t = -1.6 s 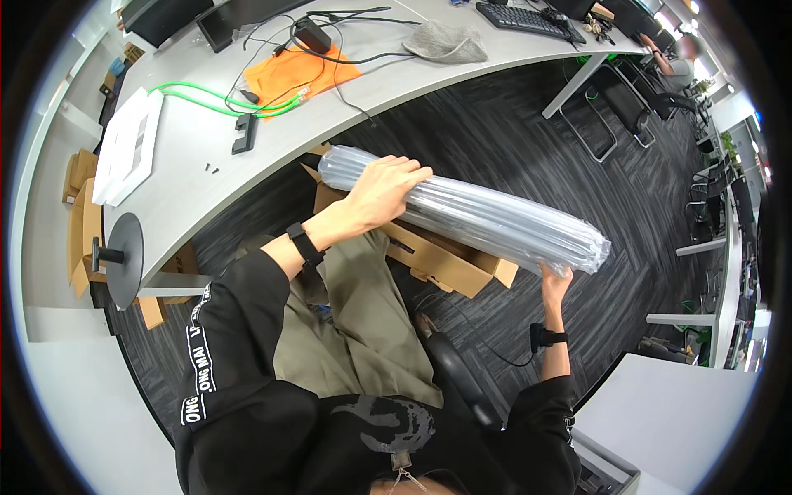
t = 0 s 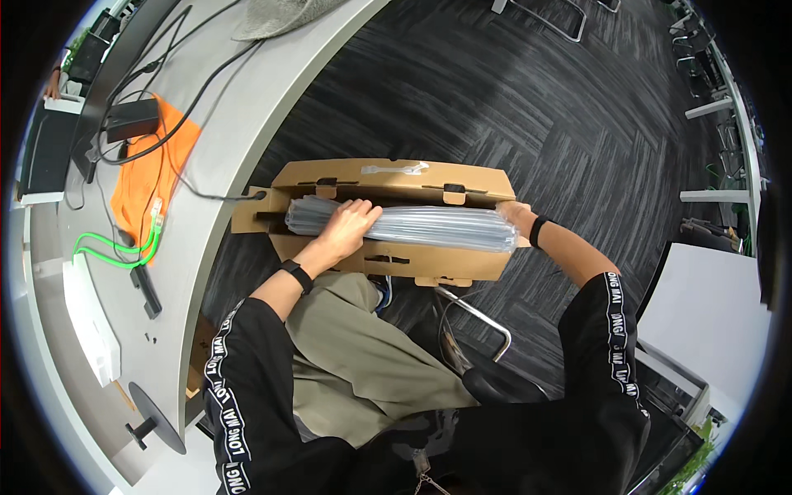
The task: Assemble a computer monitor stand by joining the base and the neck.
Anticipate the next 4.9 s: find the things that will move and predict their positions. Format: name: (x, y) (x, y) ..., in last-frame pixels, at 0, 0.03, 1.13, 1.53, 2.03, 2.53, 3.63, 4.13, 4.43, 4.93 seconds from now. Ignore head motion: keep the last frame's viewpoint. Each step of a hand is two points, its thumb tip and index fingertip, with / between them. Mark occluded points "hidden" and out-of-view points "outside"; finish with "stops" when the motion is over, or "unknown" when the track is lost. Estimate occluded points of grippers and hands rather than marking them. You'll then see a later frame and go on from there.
air-cushion wrapped package: (402, 224) (403, 225) (376, 224) (382, 225) (393, 218) (391, 209) stops
left hand: (357, 224)/(371, 215) (358, 224)/(372, 215) (317, 223)/(327, 208) (328, 226)/(337, 216) (341, 230)/(340, 202) (299, 293)/(295, 272) (299, 344)/(290, 314) (300, 195)/(297, 202) (313, 176)/(311, 189) (296, 180)/(314, 187)
right hand: (492, 214)/(490, 218) (493, 218)/(492, 221) (431, 236)/(428, 218) (448, 231)/(443, 223) (450, 238)/(452, 205) (468, 253)/(465, 227) (513, 245)/(509, 227) (491, 214)/(509, 209) (503, 206)/(505, 224) (504, 203)/(498, 210)

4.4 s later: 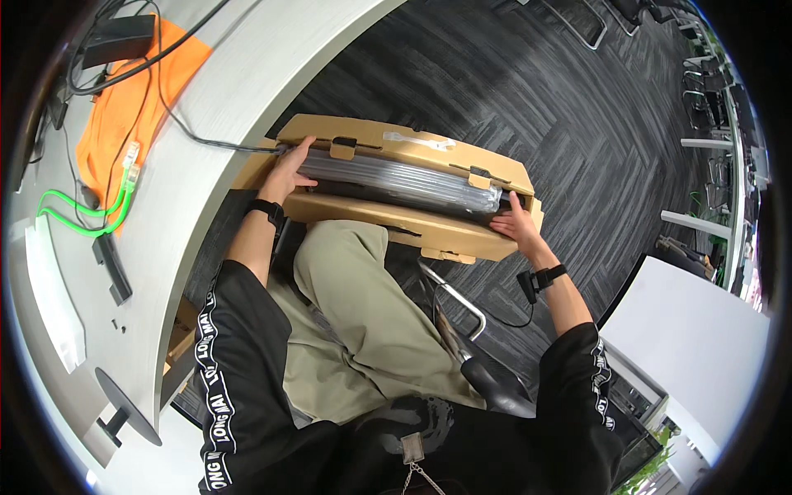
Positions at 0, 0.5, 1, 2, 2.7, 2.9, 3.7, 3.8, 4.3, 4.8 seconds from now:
round black stand base with neck: (126, 408) (126, 408) (126, 408) (126, 408) (126, 408) (126, 408) (126, 408) (126, 408) (127, 407) (145, 443)
left hand: (312, 133)/(305, 146) (292, 135)/(308, 145) (291, 146)/(303, 154) (294, 143)/(298, 156) (268, 322)/(223, 301) (270, 319)/(215, 305) (251, 309)/(233, 293) (241, 320)/(220, 306) (110, 407)/(91, 409) (136, 460)/(112, 451)
right hand: (508, 194)/(504, 212) (508, 191)/(498, 196) (508, 206)/(499, 206) (431, 220)/(429, 203) (336, 286)/(323, 241) (329, 274)/(319, 226) (323, 243)/(322, 209) stops

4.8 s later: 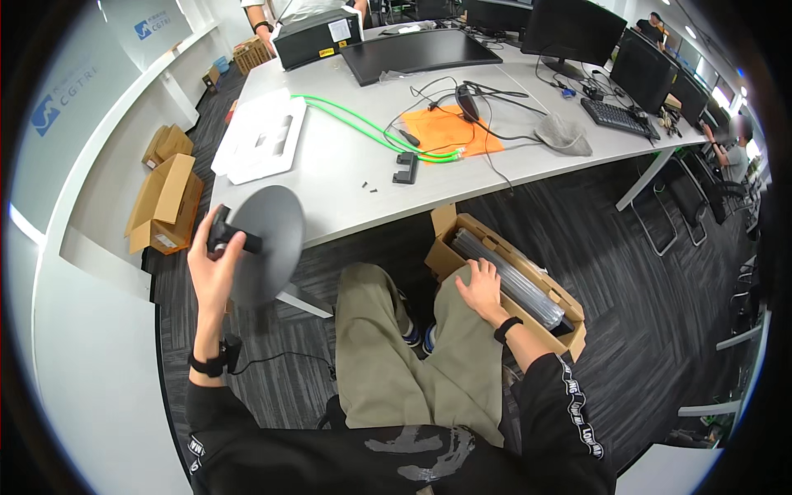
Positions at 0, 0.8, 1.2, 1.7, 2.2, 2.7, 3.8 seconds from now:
round black stand base with neck: (262, 245) (295, 219) stops
small black mounting bracket: (405, 168) (405, 168) (405, 171) (421, 192) (394, 275) (344, 282) (345, 296)
small black screw: (372, 191) (372, 191) (372, 191) (372, 191) (372, 191) (372, 191) (369, 293)
left hand: (241, 236)/(225, 210) (285, 204)/(275, 175) (286, 202)/(265, 172) (283, 230)/(243, 211) (363, 265)/(399, 266) (344, 288)/(343, 265) (347, 308)/(342, 279)

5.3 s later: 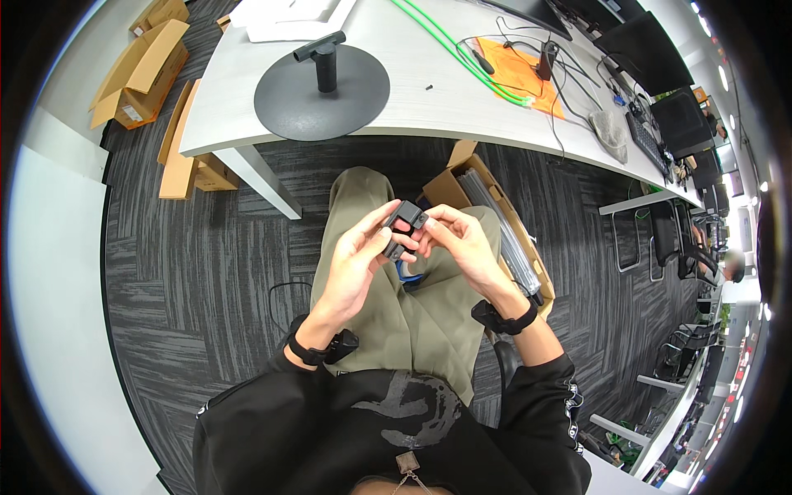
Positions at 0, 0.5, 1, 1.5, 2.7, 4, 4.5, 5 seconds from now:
small black mounting bracket: (405, 228) (410, 225) (406, 224) (410, 222) (323, 49) (330, 49) (322, 42) (323, 43)
left hand: (390, 228)/(399, 201) (390, 230)/(405, 214) (388, 228)/(405, 213) (395, 230)/(404, 207) (311, 67)/(293, 35) (329, 27)/(341, 33) (329, 41)/(326, 32) (329, 40)/(328, 36)
right hand: (429, 221)/(416, 221) (430, 217)/(427, 220) (429, 218)/(425, 217) (435, 217)/(430, 216) (346, 54)/(337, 57) (344, 56)/(333, 55) stops

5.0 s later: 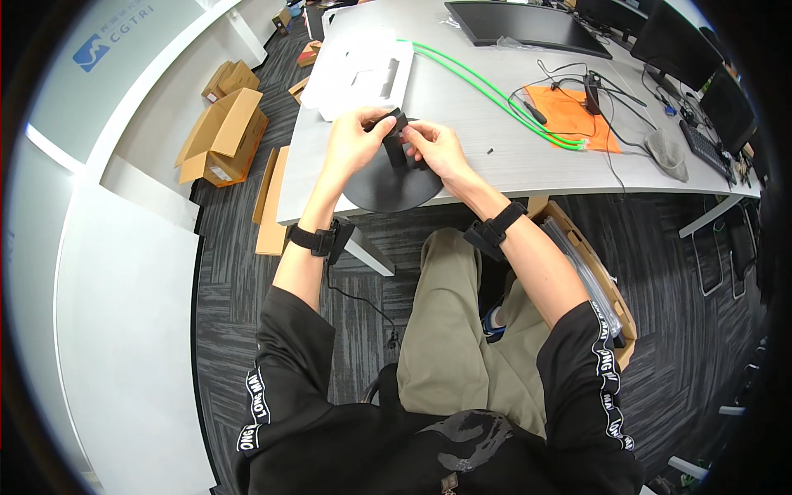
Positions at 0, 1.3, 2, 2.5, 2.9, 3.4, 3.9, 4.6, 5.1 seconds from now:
round black stand base with neck: (394, 173) (394, 173) (394, 173) (393, 173) (374, 193) (376, 215) (377, 214) (380, 193) (380, 191)
small black mounting bracket: (389, 123) (392, 121) (388, 126) (391, 131) (397, 146) (415, 157) (416, 154) (384, 150) (382, 151)
left hand: (392, 121)/(391, 116) (403, 122)/(389, 113) (389, 130)/(385, 113) (385, 155)/(373, 134) (395, 178)/(380, 151) (440, 231)/(412, 173) (440, 226)/(416, 171) (388, 170)/(368, 162) (383, 170)/(366, 162)
right hand: (406, 129)/(397, 130) (404, 132)/(402, 128) (403, 132)/(397, 125) (409, 134)/(404, 126) (404, 142)/(395, 139) (418, 166)/(400, 151) (416, 160)/(400, 150) (398, 148)/(389, 139) (398, 145)/(388, 139)

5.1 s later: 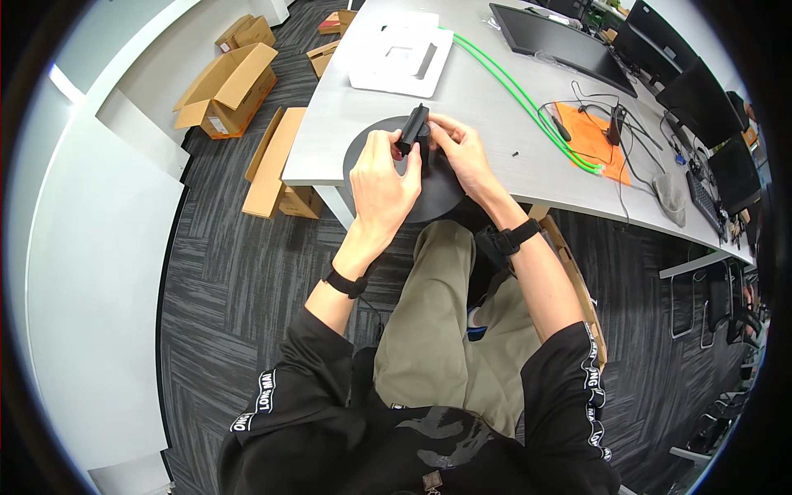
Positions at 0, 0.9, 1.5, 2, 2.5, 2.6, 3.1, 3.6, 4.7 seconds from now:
small black mounting bracket: (413, 129) (412, 128) (413, 128) (414, 128) (425, 133) (430, 143) (563, 153) (543, 162) (531, 156)
left hand: (414, 148)/(398, 135) (416, 145)/(399, 138) (414, 149)/(397, 133) (419, 141)/(403, 123) (414, 147)/(408, 131) (418, 155)/(412, 135) (419, 220)/(425, 204) (429, 253)/(435, 239) (488, 288)/(497, 271)
right hand: (429, 127)/(419, 118) (427, 110)/(405, 114) (430, 115)/(413, 114) (431, 121)/(416, 113) (455, 131)/(442, 119) (463, 138)/(448, 126) (579, 149)/(573, 146) (555, 150)/(556, 146) (523, 154)/(525, 153)

